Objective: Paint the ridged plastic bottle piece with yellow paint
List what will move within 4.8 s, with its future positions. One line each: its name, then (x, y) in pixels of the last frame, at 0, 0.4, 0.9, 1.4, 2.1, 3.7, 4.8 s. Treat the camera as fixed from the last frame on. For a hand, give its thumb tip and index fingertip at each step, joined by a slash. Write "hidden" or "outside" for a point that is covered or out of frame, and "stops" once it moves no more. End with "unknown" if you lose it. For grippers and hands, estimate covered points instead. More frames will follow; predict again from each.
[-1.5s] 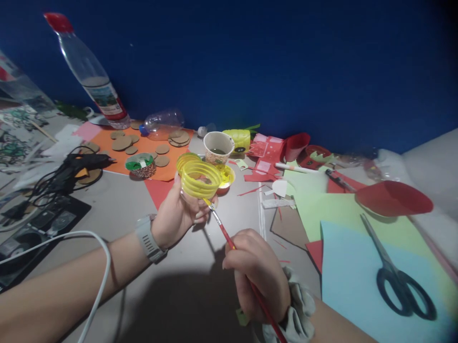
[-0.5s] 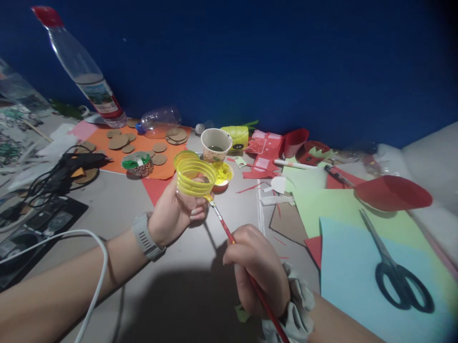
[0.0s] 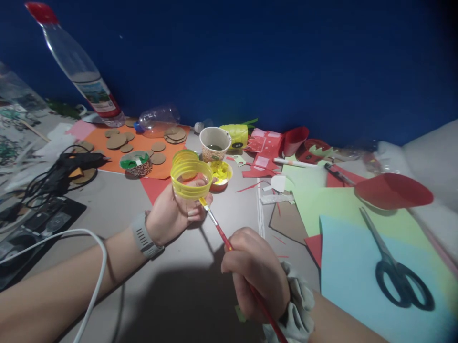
yellow ridged plastic bottle piece: (191, 182) (189, 183) (185, 188) (185, 192) (185, 193) (178, 199) (181, 196)
red-handled paintbrush: (240, 264) (244, 265) (245, 273) (258, 271) (258, 274) (266, 272) (269, 272)
left hand: (195, 183)/(204, 184) (196, 181)/(212, 184) (201, 184)/(217, 196) (204, 189)/(225, 201) (207, 193)/(228, 202) (198, 189)/(225, 204) (205, 196)/(234, 201)
right hand: (232, 268)/(226, 276) (238, 264)/(226, 268) (234, 279)/(230, 289) (248, 269)/(243, 280) (249, 277)/(243, 283) (250, 268)/(247, 272) (249, 264)/(241, 269)

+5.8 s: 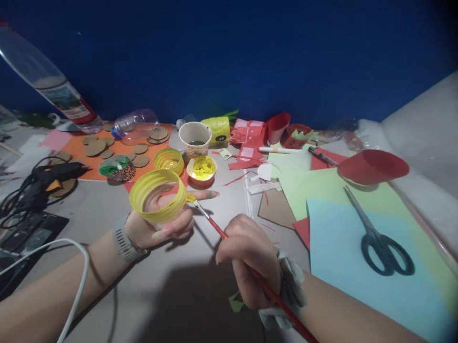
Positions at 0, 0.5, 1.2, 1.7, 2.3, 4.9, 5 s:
yellow ridged plastic bottle piece: (158, 196) (157, 197) (157, 196) (155, 199) (171, 215) hidden (179, 300)
red-handled paintbrush: (246, 262) (237, 274) (237, 275) (236, 268) (285, 257) hidden hidden
left hand: (183, 190)/(214, 198) (178, 184)/(214, 194) (184, 189)/(215, 192) (181, 201)/(214, 197) (163, 177)/(205, 180) unknown
right hand: (234, 257)/(222, 264) (223, 302)/(214, 287) (239, 311)/(218, 286) (218, 271)/(214, 273) (261, 230)/(241, 238) unknown

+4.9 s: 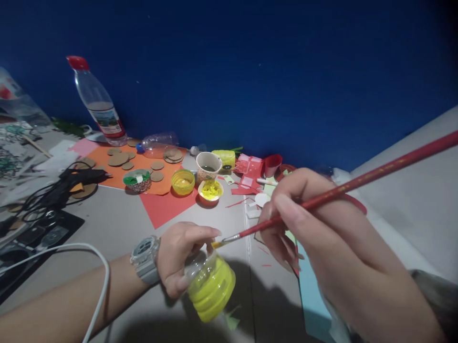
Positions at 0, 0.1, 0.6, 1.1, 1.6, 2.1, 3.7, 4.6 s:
red-handled paintbrush: (333, 194) (333, 171) (325, 151) (330, 195) (324, 208) (320, 224) (316, 220) (310, 189)
right hand: (275, 190)/(278, 228) (272, 181)/(280, 215) (247, 192)/(254, 217) (249, 212)/(261, 245) (262, 211)/(273, 248) (256, 222)/(263, 257) (244, 225)/(257, 262) (252, 202)/(259, 234)

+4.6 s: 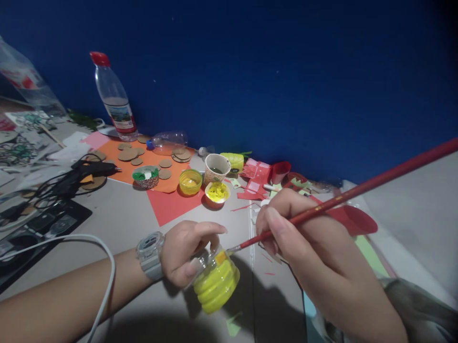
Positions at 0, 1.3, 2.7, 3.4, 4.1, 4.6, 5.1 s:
red-handled paintbrush: (336, 201) (338, 205) (344, 245) (326, 201) (333, 225) (338, 241) (331, 205)
left hand: (203, 272)/(230, 230) (210, 269)/(234, 231) (210, 270)/(235, 234) (209, 268)/(233, 235) (209, 262)/(232, 233) (216, 262)/(235, 233) (209, 258)/(232, 230)
right hand: (270, 209)/(276, 242) (273, 214)/(283, 247) (268, 235)/(281, 271) (265, 210)/(270, 245) (278, 216)/(288, 250) (259, 233)/(275, 269) (265, 209)/(272, 245)

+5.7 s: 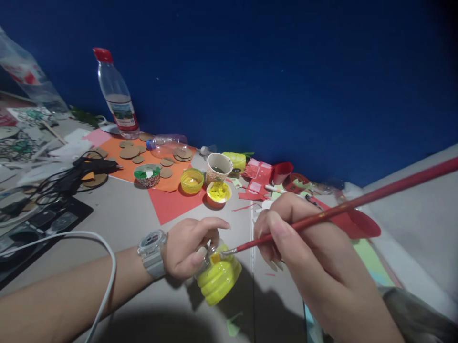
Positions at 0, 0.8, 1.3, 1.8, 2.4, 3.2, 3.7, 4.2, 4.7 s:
red-handled paintbrush: (336, 210) (340, 230) (339, 220) (341, 227) (336, 237) (334, 232) (335, 224) (331, 229) (331, 206)
left hand: (210, 260)/(234, 230) (208, 261)/(232, 228) (205, 262)/(231, 229) (209, 261)/(233, 229) (214, 260)/(237, 229) (213, 260)/(235, 228) (206, 264)/(232, 230) (209, 266)/(234, 232) (200, 282)/(232, 234)
right hand: (275, 211)/(279, 248) (277, 221)/(283, 252) (274, 219)/(284, 250) (274, 225)/(284, 256) (277, 224)/(285, 261) (280, 221)/(283, 254) (283, 215)/(288, 245) (278, 218)/(281, 251) (276, 214)/(285, 231)

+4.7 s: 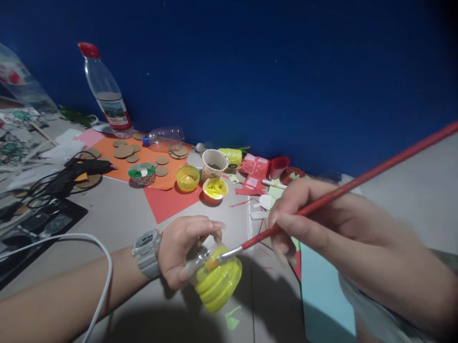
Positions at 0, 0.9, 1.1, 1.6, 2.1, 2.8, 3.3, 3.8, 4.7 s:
red-handled paintbrush: (328, 198) (329, 188) (317, 197) (315, 200) (326, 202) (336, 183) (328, 198) (323, 199) (336, 186)
left hand: (194, 282)/(227, 231) (198, 270)/(227, 226) (198, 269)/(227, 226) (198, 269)/(225, 225) (197, 290)/(213, 214) (195, 299)/(212, 214) (193, 287)/(218, 210) unknown
right hand: (271, 208)/(281, 227) (259, 215)/(272, 227) (248, 220)/(259, 236) (252, 220)/(264, 237) (267, 219)/(278, 227) (268, 209)/(285, 219) (266, 218)/(278, 230) (260, 231)/(274, 237) (273, 206)/(285, 220)

